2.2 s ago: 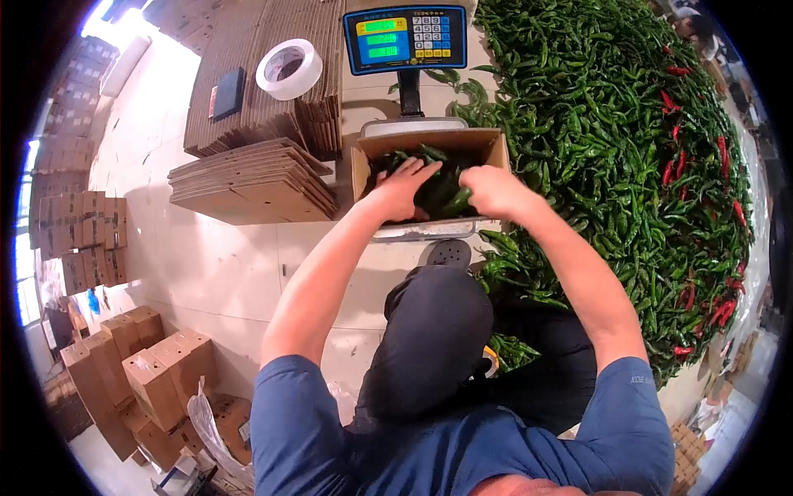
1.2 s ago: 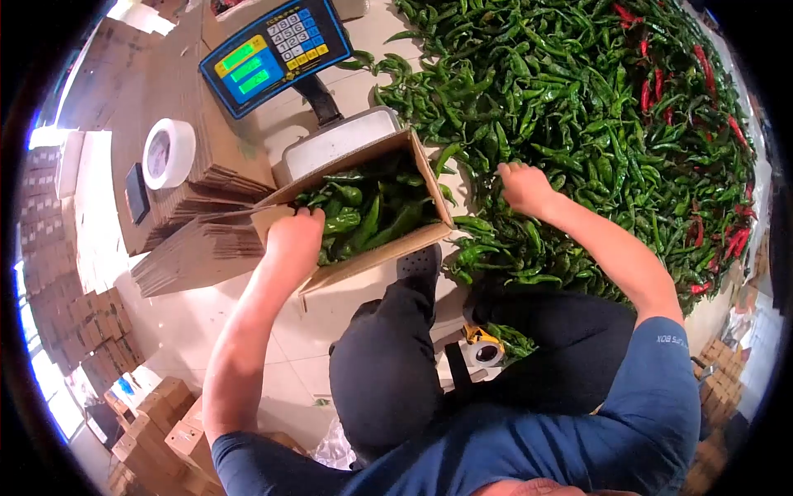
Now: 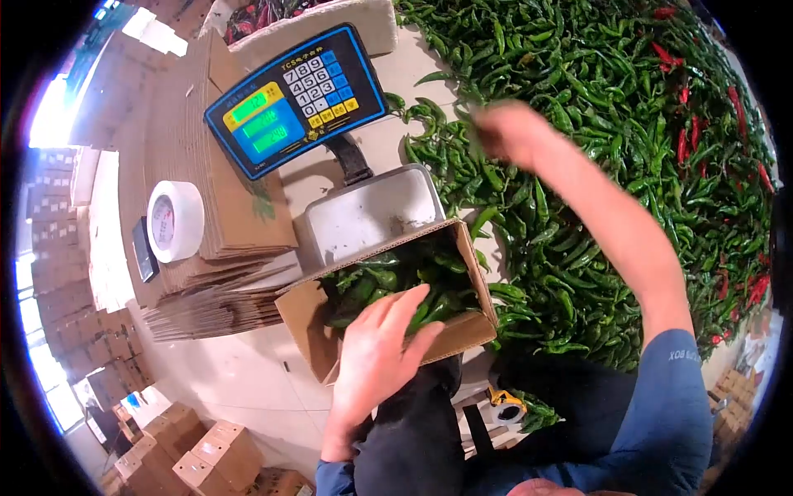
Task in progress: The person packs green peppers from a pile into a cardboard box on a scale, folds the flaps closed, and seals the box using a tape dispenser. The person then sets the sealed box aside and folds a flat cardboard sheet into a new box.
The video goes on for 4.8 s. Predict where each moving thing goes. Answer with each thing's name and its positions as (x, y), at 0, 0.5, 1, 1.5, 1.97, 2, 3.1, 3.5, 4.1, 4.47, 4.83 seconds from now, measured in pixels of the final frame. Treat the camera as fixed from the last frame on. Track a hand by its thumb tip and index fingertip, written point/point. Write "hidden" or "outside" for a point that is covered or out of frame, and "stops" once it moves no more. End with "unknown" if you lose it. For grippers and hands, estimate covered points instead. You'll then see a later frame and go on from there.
bunch of green peppers: hidden hidden hidden hidden hidden hidden (536, 225) (389, 282) (401, 286) stops
handful of green peppers: hidden hidden hidden hidden hidden hidden hidden hidden hidden (452, 210) (464, 231)
left hand: (430, 326)/(419, 289) (422, 331)/(419, 306) (418, 325)/(414, 303) (323, 358)/(324, 352) (318, 352)/(322, 333) (320, 351)/(324, 332) (488, 417)/(491, 393) (340, 406)/(342, 400) (375, 341)/(370, 306) (350, 341)/(349, 311) (367, 330)/(366, 309)
right hand: (476, 110)/(470, 116) (530, 136)/(519, 114) (533, 150)/(532, 142) (506, 193)/(471, 174) (508, 207)/(483, 178) (506, 208)/(483, 178) (552, 282)/(534, 250) (417, 312)/(361, 318) (525, 190)/(526, 141) (462, 241)/(452, 189) (476, 246)/(475, 216)

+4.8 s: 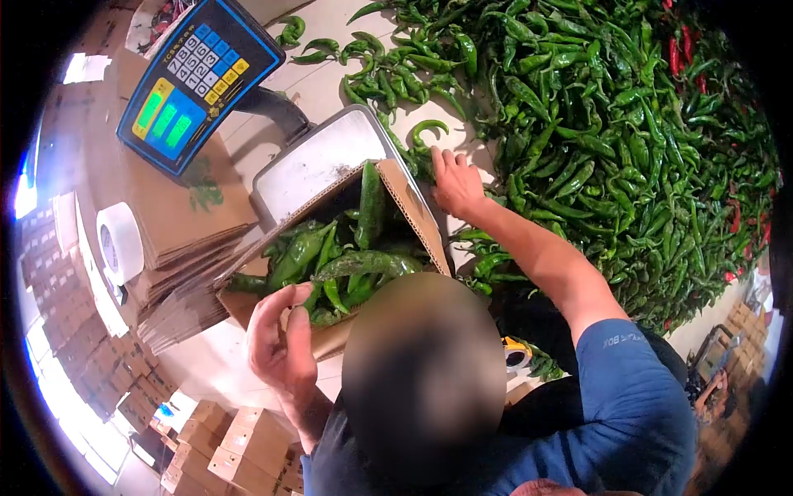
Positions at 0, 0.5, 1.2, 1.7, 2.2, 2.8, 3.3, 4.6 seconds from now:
handful of green peppers: (428, 167) (497, 97) (339, 296) stops
green pepper: hidden hidden hidden hidden hidden hidden (488, 57) (281, 280)
left hand: (298, 312)/(289, 290) (276, 310)/(274, 297) (217, 329)/(210, 315) (193, 363)/(175, 347) (201, 317)/(194, 299) (193, 344)/(183, 330) (184, 369)/(169, 358) (256, 406)/(247, 403)
right hand: (444, 182)/(436, 149) (509, 128)/(507, 100) (340, 234)/(310, 177) (442, 157)/(434, 99) (383, 112)/(343, 98) (443, 131)/(420, 101) (492, 89)/(487, 33) (297, 275)/(288, 264)

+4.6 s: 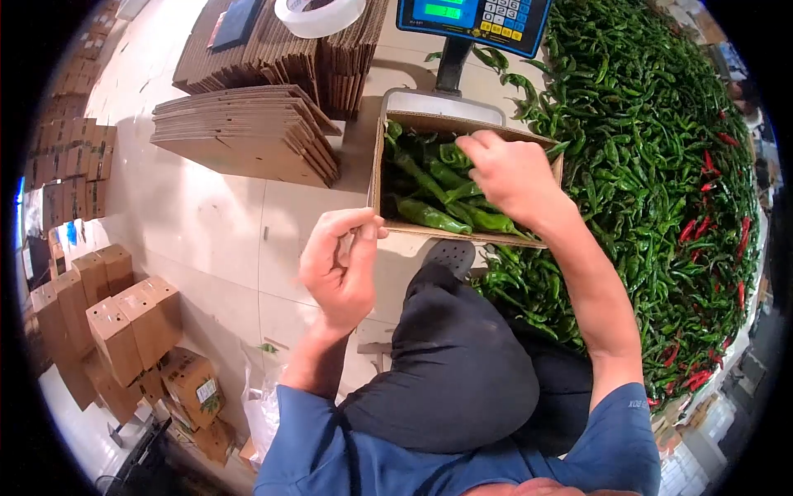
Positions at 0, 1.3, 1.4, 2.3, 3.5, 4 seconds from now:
short green pepper: hidden (598, 295) (590, 341) (588, 339) (615, 355) (648, 347)
left hand: (366, 227)/(370, 213) (509, 197)/(519, 160) (513, 198)/(523, 163) (510, 197)/(521, 157) (518, 198)/(522, 168) (517, 159)/(530, 139)
right hand: (481, 163)/(479, 152) (585, 320)/(592, 291) (577, 362)/(586, 336) (564, 350)/(572, 335) (600, 363)/(616, 345) (638, 357)/(646, 350)

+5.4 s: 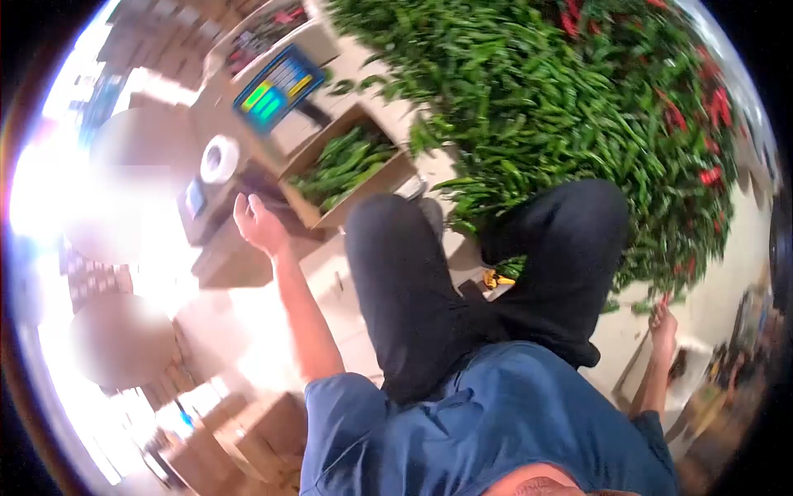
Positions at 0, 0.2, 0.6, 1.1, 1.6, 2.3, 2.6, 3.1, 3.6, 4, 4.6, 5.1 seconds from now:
left hand: (253, 196)/(242, 195) (273, 213)/(266, 205) (315, 173)/(287, 166) (331, 167)/(320, 164) (305, 180)/(292, 166) (308, 180)/(295, 156) (346, 192)/(344, 160) (361, 177)/(351, 144) (354, 177)/(349, 149) (354, 175)/(351, 148) (355, 182)/(350, 162) (351, 182)/(342, 153)
right hand: (668, 301)/(663, 300) (641, 181)/(640, 174) (346, 175)/(322, 151) (348, 182)/(322, 156) (352, 107)/(347, 97) (412, 153)/(415, 156) (412, 150)/(413, 149) (355, 136)/(350, 128) (361, 144)/(354, 139) (358, 143)/(348, 136) (363, 140)/(347, 133) (348, 173)/(348, 143)

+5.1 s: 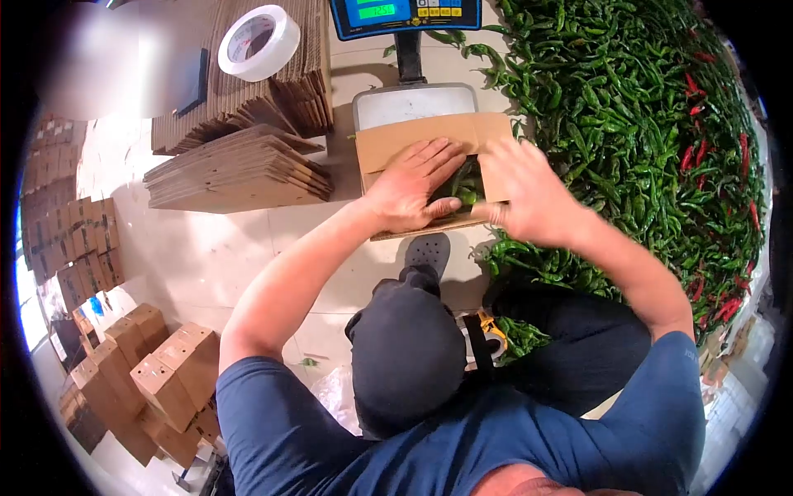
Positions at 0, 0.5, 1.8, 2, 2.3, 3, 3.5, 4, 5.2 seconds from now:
brown cardboard box: (434, 171) (437, 179) (439, 163) (440, 161) (440, 161) (438, 167) (441, 164) (436, 169) (418, 164)
left hand: (456, 205)/(459, 153) (451, 215)/(473, 171) (445, 167)/(449, 133) (444, 165)/(450, 134) (462, 169)/(459, 123) (434, 167)/(439, 127) (433, 139)/(415, 90) (338, 269)/(355, 222) (289, 395)/(271, 395)
right hand: (474, 207)/(487, 157) (463, 237)/(479, 189) (482, 131)/(492, 115) (487, 122)/(504, 104) (494, 118)/(502, 103) (448, 132)/(456, 114) (401, 159)/(407, 121) (387, 159)/(403, 114) (394, 160)/(402, 121)

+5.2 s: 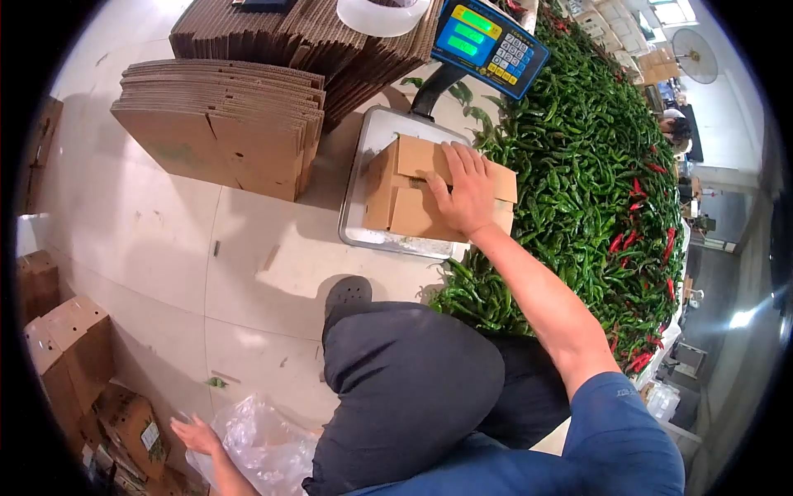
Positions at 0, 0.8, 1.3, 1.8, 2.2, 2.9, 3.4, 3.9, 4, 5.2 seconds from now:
brown cardboard box: (436, 190) (425, 190) (424, 194) (424, 194) (421, 197) (420, 196) (417, 199) (420, 195) stops
clear plastic bag: (263, 446) (240, 466) (265, 455) (254, 461) (269, 468) (265, 467) (277, 471) (267, 460) stops
left hand: (193, 419)/(172, 415) (284, 425)/(263, 412) (245, 441)/(230, 439) (329, 429)/(329, 430) (217, 449)/(195, 457) (241, 419)/(236, 425) (261, 440)/(253, 444) (239, 459)/(225, 453) (241, 460)/(229, 455) (237, 452)/(230, 459)

